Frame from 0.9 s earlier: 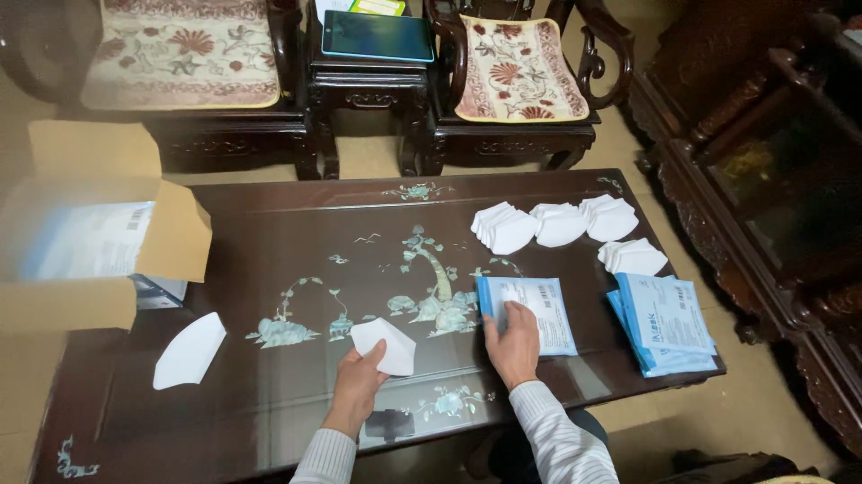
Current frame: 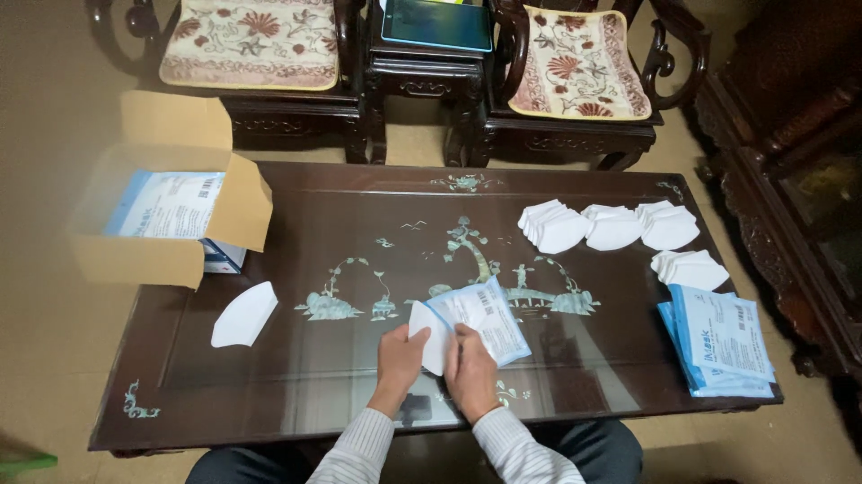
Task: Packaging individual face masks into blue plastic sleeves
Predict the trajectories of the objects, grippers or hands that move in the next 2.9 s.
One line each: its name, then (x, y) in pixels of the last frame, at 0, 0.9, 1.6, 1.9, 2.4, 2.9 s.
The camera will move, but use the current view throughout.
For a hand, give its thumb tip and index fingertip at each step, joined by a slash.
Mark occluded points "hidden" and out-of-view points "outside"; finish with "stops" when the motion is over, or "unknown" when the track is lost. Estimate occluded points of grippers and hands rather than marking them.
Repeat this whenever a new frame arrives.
blue plastic mask sleeve: (478, 325) (460, 336) (459, 334) (459, 334) (459, 336) (557, 318)
left hand: (428, 332)/(419, 347) (447, 323)/(458, 319) (441, 332)/(444, 337) (441, 332)/(436, 349) (395, 327)/(390, 321) (385, 332)/(388, 324)
right hand: (453, 342)/(456, 339) (463, 332)/(470, 299) (453, 338)/(456, 303) (450, 339)/(455, 304) (439, 344)/(452, 307) (536, 322)/(553, 298)

